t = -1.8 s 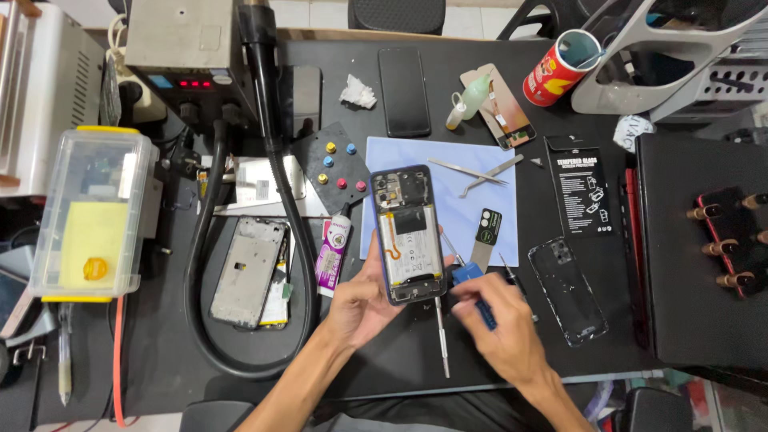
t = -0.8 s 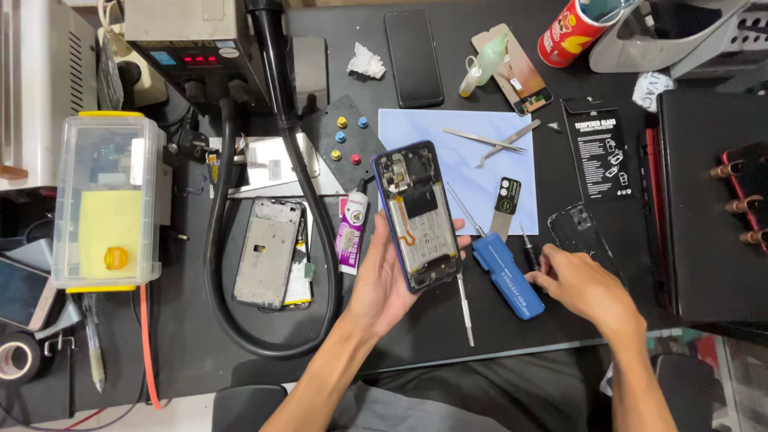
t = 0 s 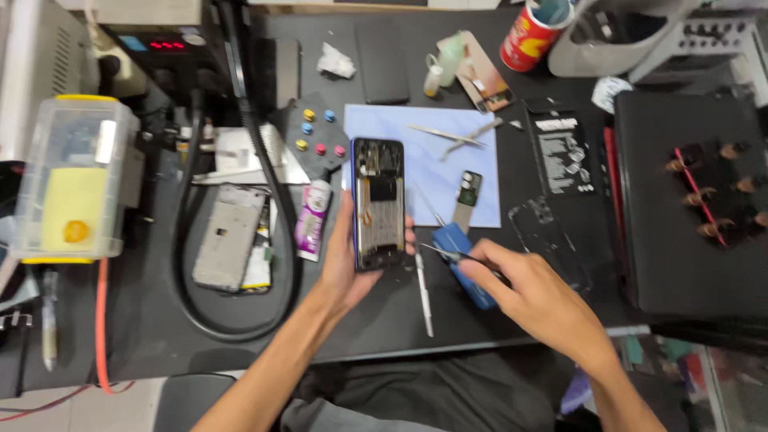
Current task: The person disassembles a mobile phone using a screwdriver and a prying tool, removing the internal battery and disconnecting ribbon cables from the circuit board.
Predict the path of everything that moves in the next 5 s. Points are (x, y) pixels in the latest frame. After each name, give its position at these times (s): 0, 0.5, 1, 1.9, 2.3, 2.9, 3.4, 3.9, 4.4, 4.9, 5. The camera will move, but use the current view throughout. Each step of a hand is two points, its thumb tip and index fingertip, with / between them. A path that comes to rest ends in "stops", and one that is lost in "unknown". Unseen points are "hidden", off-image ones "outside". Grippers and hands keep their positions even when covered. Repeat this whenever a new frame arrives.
opened blue smartphone: (379, 204) (425, 191) (421, 193) (422, 198) (439, 210) (447, 221) (433, 210) stops
black precision screwdriver: (458, 257) (469, 277) (453, 271) (454, 275) (522, 252) (530, 272) (524, 269) (518, 266) stops
left hand: (343, 195)/(399, 198) (391, 178)/(444, 193) (391, 182)/(437, 192) (390, 188)/(434, 187) (401, 192)/(464, 204) (410, 199)/(475, 216) (402, 193)/(457, 211) (409, 201)/(430, 172) (411, 203)/(427, 176) stops
right hand: (466, 270)/(473, 274) (444, 274)/(456, 252) (433, 274)/(446, 253) (436, 279)/(451, 261) (495, 247)/(511, 237) (515, 262)/(536, 261) (500, 233)/(515, 223) (426, 287)/(438, 268) (428, 284)/(439, 267) stops

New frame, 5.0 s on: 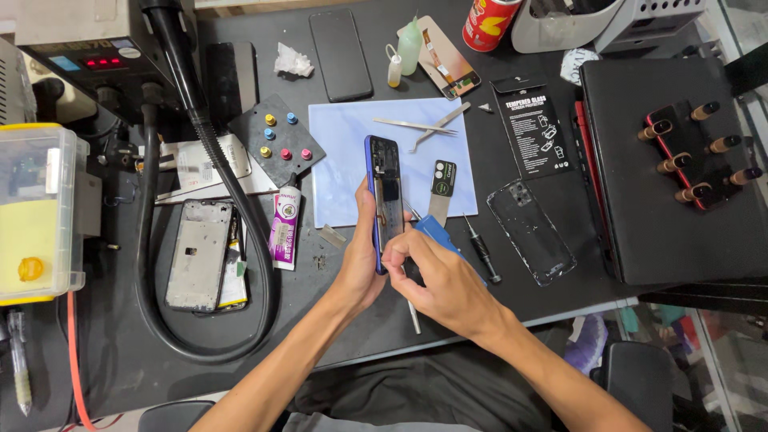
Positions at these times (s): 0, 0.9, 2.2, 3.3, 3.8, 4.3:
opened blue smartphone: (385, 203) (388, 205) (390, 202) (412, 217) (397, 193) (386, 224)
left hand: (362, 195)/(384, 173) (362, 196)/(386, 175) (362, 195)/(386, 172) (426, 237)/(404, 175) (389, 215)/(328, 135) (360, 181)/(358, 188)
right hand: (391, 270)/(398, 256) (391, 276)/(396, 264) (387, 275)/(394, 259) (518, 190)/(520, 187) (431, 223)/(438, 207) (430, 265)/(410, 217)

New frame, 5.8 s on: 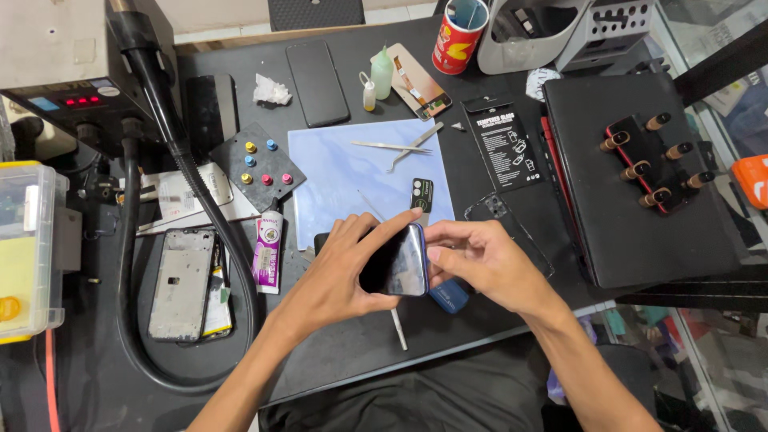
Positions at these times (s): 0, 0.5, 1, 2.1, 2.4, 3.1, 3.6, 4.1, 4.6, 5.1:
opened blue smartphone: (377, 259) (375, 264) (376, 265) (362, 259) (367, 264) (362, 263) stops
left hand: (393, 307)/(414, 211) (391, 312)/(415, 217) (392, 314)/(415, 217) (382, 299)/(411, 218) (388, 308)/(412, 222) (388, 294)/(414, 219) (388, 292)/(404, 216) (388, 293)/(400, 211) stops
right hand: (432, 254)/(412, 247) (433, 254)/(414, 251) (433, 253)/(415, 252) (427, 256)/(414, 247) (432, 256)/(418, 253) (424, 254)/(436, 252) (426, 247)/(420, 231) (421, 236)/(413, 226) (429, 234)/(412, 225) (459, 222)/(439, 211)

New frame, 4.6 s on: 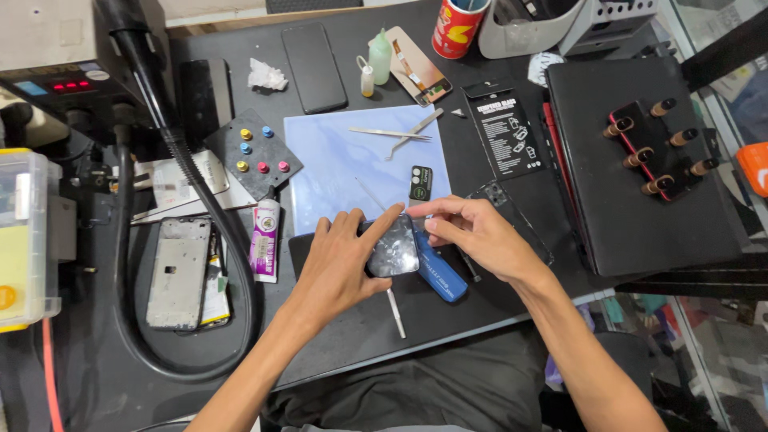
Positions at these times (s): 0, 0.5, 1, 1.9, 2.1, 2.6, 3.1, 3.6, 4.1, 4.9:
opened blue smartphone: (356, 252) (358, 251) (363, 250) (381, 264) (380, 264) (370, 262) (364, 260) (366, 261) (368, 253) (361, 250)
left hand: (385, 287)/(398, 203) (387, 290)/(397, 202) (390, 290)/(398, 203) (398, 308)/(411, 219) (397, 308)/(410, 219) (390, 303)/(404, 221) (389, 298)/(396, 217) (390, 297)/(400, 219) (391, 291)/(402, 209) (382, 288)/(399, 211)
right hand: (427, 224)/(410, 215) (458, 212)/(438, 201) (498, 200)/(498, 196) (435, 255)/(415, 236) (435, 256)/(416, 239) (434, 257)/(414, 240) (421, 243)/(410, 232) (420, 235)/(412, 232) (432, 245)/(412, 225) (412, 251)/(406, 232)

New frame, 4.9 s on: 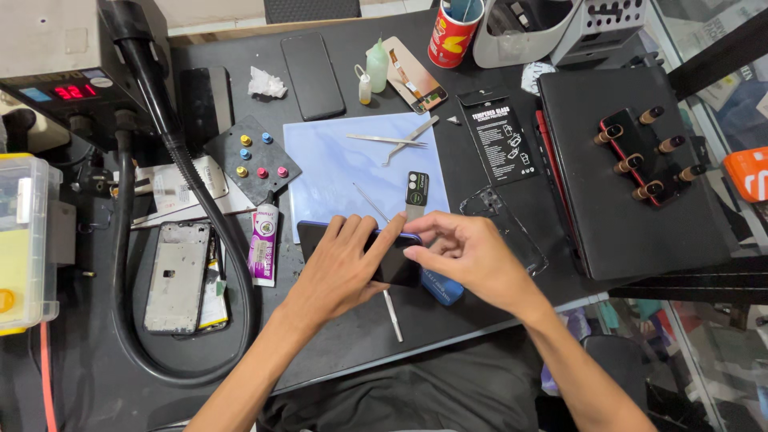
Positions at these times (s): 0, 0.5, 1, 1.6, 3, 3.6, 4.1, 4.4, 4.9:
opened blue smartphone: (361, 253) (359, 219) (349, 230) (344, 237) (342, 237) (334, 233) (323, 219) (333, 226) (368, 258)
left hand: (382, 291)/(399, 214) (329, 199)/(327, 178) (350, 204)/(332, 191) (344, 205)/(309, 196) (333, 199)/(313, 204) (328, 200)/(297, 202) (343, 201)/(284, 167) (361, 209)/(307, 164) (358, 215)/(355, 197)
right hand: (412, 253)/(406, 235) (389, 262)/(392, 235) (387, 283)/(371, 247) (392, 275)/(376, 243) (395, 259)/(384, 228) (393, 254)/(384, 228) (383, 268)/(378, 250) (378, 279)/(377, 262) (386, 261)/(386, 248)

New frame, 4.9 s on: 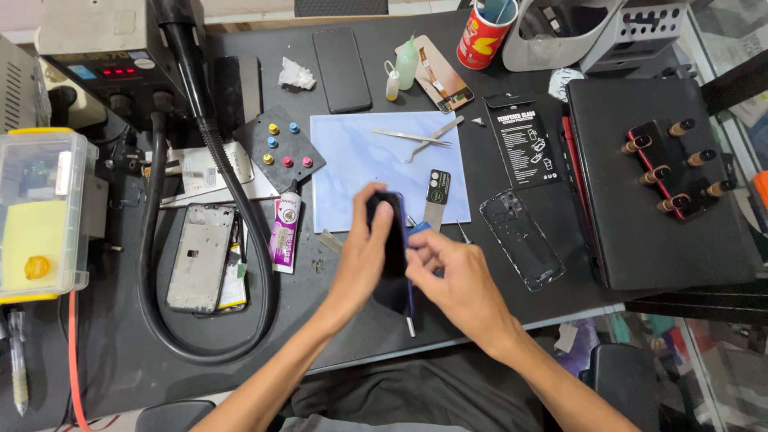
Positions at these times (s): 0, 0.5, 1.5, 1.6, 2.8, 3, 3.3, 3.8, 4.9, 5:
opened blue smartphone: (389, 253) (412, 268) (393, 232) (393, 232) (382, 280) (383, 280) (384, 280) (368, 252) (384, 226) (387, 227)
left hand: (382, 211)/(380, 192) (440, 261)/(416, 195) (423, 253)/(386, 203) (424, 253)/(387, 203) (355, 202)/(442, 235) (357, 203)/(445, 235) (355, 204)/(437, 234) (341, 185)/(390, 190) (391, 216)/(360, 160) (397, 219)/(363, 159)
right hand: (407, 258)/(408, 245) (439, 228)/(428, 210) (423, 253)/(412, 234) (423, 252)/(412, 234) (468, 225)/(450, 202) (466, 228)/(450, 204) (461, 231)/(445, 210) (435, 250)/(423, 224) (410, 269)/(402, 247) (409, 267)/(405, 247)

